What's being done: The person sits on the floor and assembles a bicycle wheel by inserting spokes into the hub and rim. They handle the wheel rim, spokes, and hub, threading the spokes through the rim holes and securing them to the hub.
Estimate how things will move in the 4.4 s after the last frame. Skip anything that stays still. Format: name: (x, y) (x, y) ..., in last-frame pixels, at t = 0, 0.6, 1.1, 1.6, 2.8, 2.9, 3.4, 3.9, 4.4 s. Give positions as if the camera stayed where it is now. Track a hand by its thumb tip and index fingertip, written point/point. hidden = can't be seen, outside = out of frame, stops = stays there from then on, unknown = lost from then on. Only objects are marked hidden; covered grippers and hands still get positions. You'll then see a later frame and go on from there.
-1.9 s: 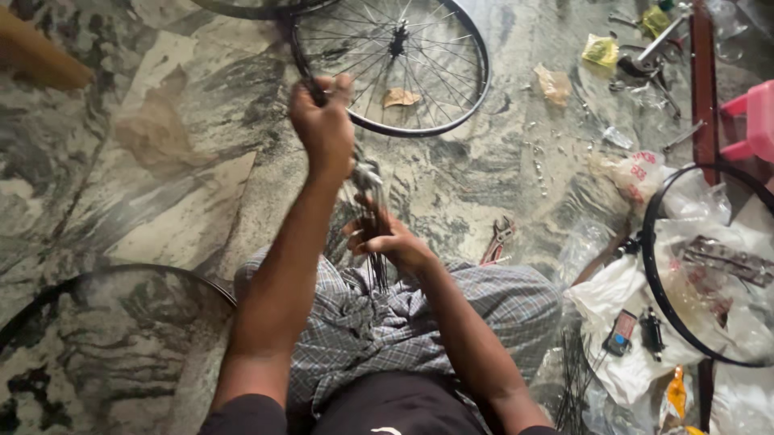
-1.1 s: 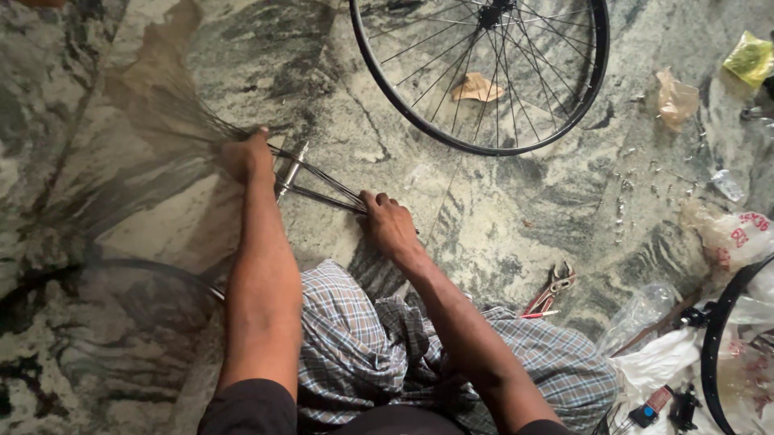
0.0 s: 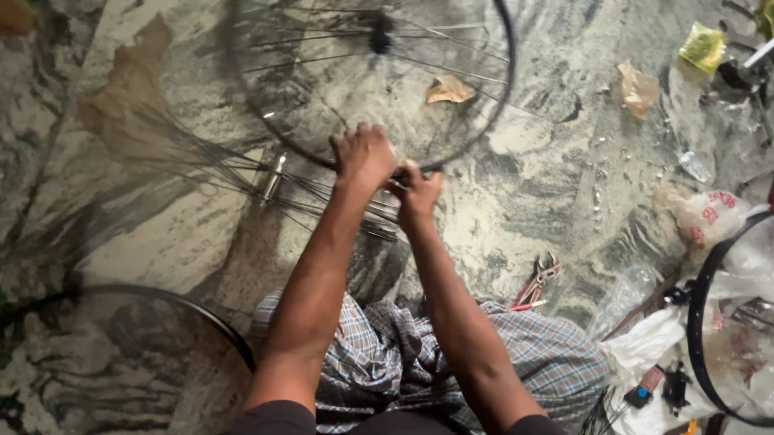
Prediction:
laced black bicycle wheel: (377, 36) (157, 60) stops
red-handled pliers: (537, 282) (549, 310) (498, 247) (421, 176) (347, 174) stops
red-handled screwdriver: (525, 307) (490, 295) (473, 288) (390, 245) (331, 189) stops
left hand: (388, 145)/(377, 132) (461, 204)/(456, 185) (464, 247)/(460, 234) (436, 198)/(437, 184) outside outside outside outside outside
right hand: (408, 163)/(416, 165) (535, 276)/(555, 266) (492, 240)/(515, 216) (441, 176)/(455, 148) outside outside outside outside outside

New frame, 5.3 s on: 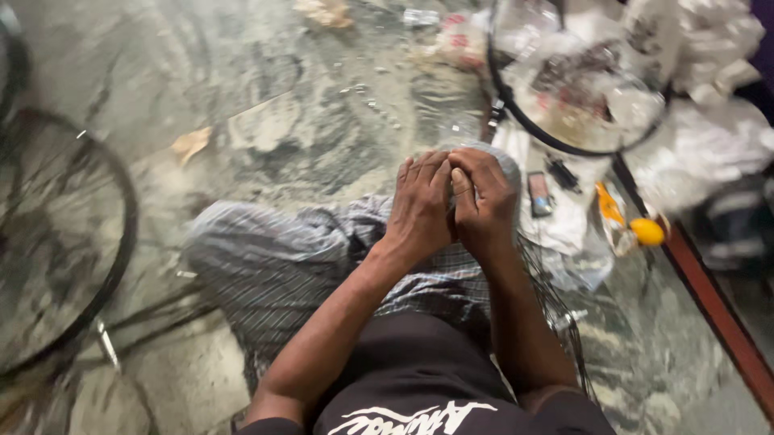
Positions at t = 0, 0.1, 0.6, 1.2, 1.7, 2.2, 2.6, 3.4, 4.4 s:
bare black rim: (141, 414) (141, 414) (141, 414) (141, 414) (141, 414) outside outside (259, 56) (161, 114)
left hand: (456, 203)/(450, 158) (421, 200)/(408, 154) (319, 201)/(295, 162) (91, 292)/(49, 282) outside outside outside (344, 243)/(338, 229) (266, 180)/(267, 178)
right hand: (458, 172)/(454, 158) (418, 170)/(411, 156) (293, 174)/(281, 162) (53, 294)/(33, 284) outside outside outside (360, 157)/(393, 112) (271, 105)/(278, 110)

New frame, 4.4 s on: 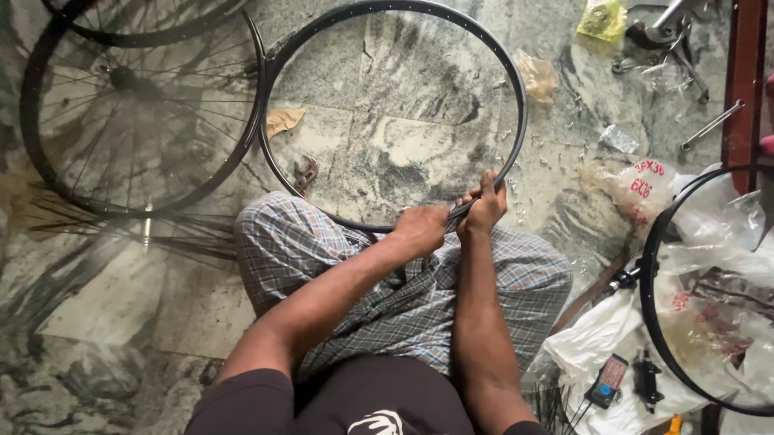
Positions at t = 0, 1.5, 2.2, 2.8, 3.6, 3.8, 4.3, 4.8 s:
bare black rim: (393, 116) (342, 43) (349, 22) (358, 20) outside outside outside outside
red-handled pliers: (304, 176) (286, 172) (262, 173) (216, 175) stops
left hand: (439, 223)/(440, 220) (267, 165)/(258, 163) (226, 222)/(222, 218) (346, 87)/(337, 92) (272, 42)/(287, 57) (260, 27)/(270, 38) outside outside/(258, 4)
right hand: (489, 172)/(488, 177) (398, 154)/(402, 160) (415, 137)/(411, 137) (437, 124)/(443, 133) (523, 92)/(522, 88) (510, 100)/(502, 99) (507, 107)/(501, 106) (506, 106)/(503, 104)

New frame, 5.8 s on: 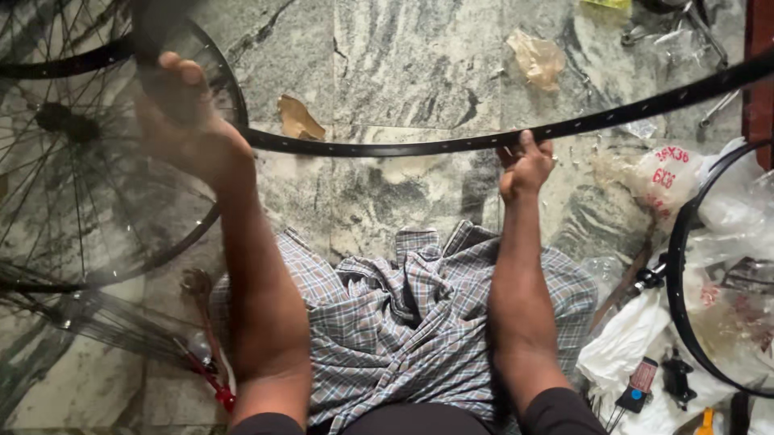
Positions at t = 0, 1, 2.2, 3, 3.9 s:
bare black rim: (472, 42) (486, 95) (503, 31) (467, 37) (453, 43)
left hand: (192, 75)/(177, 65) (174, 108)/(150, 84) (225, 79)/(242, 91) (193, 66)/(162, 43) (207, 65)/(229, 75)
right hand: (527, 135)/(531, 134) (536, 133)/(534, 136) (524, 137)/(520, 136) (524, 125)/(527, 124) (507, 125)/(506, 127)

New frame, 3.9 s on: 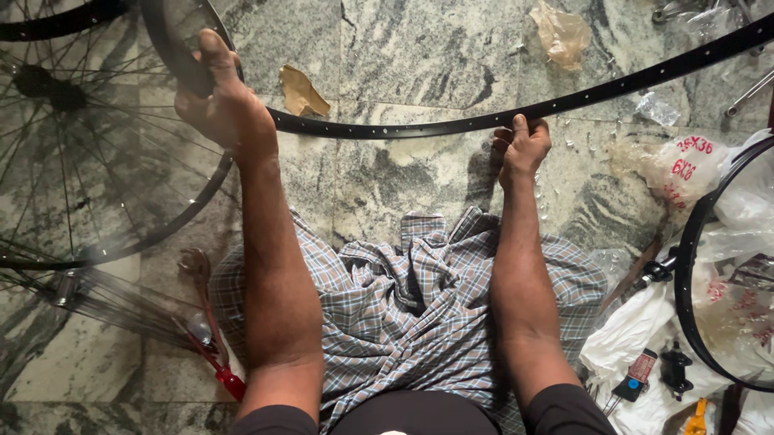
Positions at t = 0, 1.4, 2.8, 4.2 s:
bare black rim: (472, 24) (464, 42) (373, 60) (340, 124)
left hand: (206, 40)/(229, 51) (293, 95)/(292, 106) (210, 108)/(197, 124) (646, 338)/(650, 313)
right hand: (520, 114)/(519, 116) (581, 143)/(594, 151) (485, 131)/(497, 136) (650, 344)/(656, 338)

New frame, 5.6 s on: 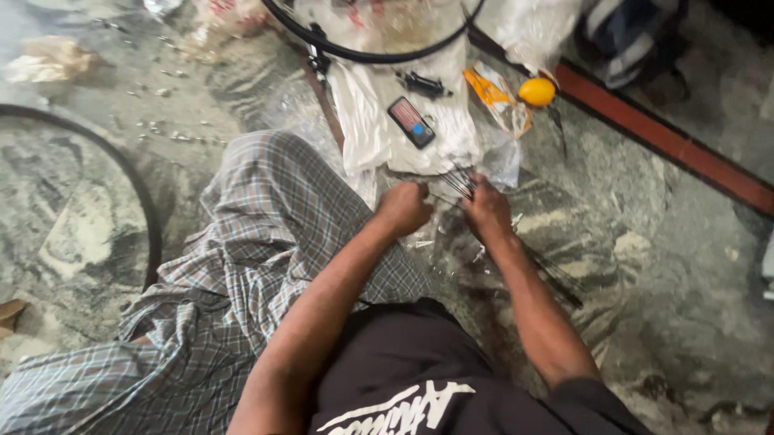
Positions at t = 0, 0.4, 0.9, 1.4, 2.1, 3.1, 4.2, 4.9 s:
thick silver hub with loose spokes: (498, 232) (435, 267) (254, 294) outside outside outside outside outside
left hand: (430, 206)/(423, 196) (452, 237)/(454, 196) (322, 149)/(319, 155) outside outside outside outside outside
right hand: (463, 193)/(472, 172) (411, 175)/(415, 167) (304, 160)/(278, 78) (177, 275)/(123, 175) (69, 159)/(84, 157) outside (54, 196)/(49, 195) (61, 208)/(54, 199)

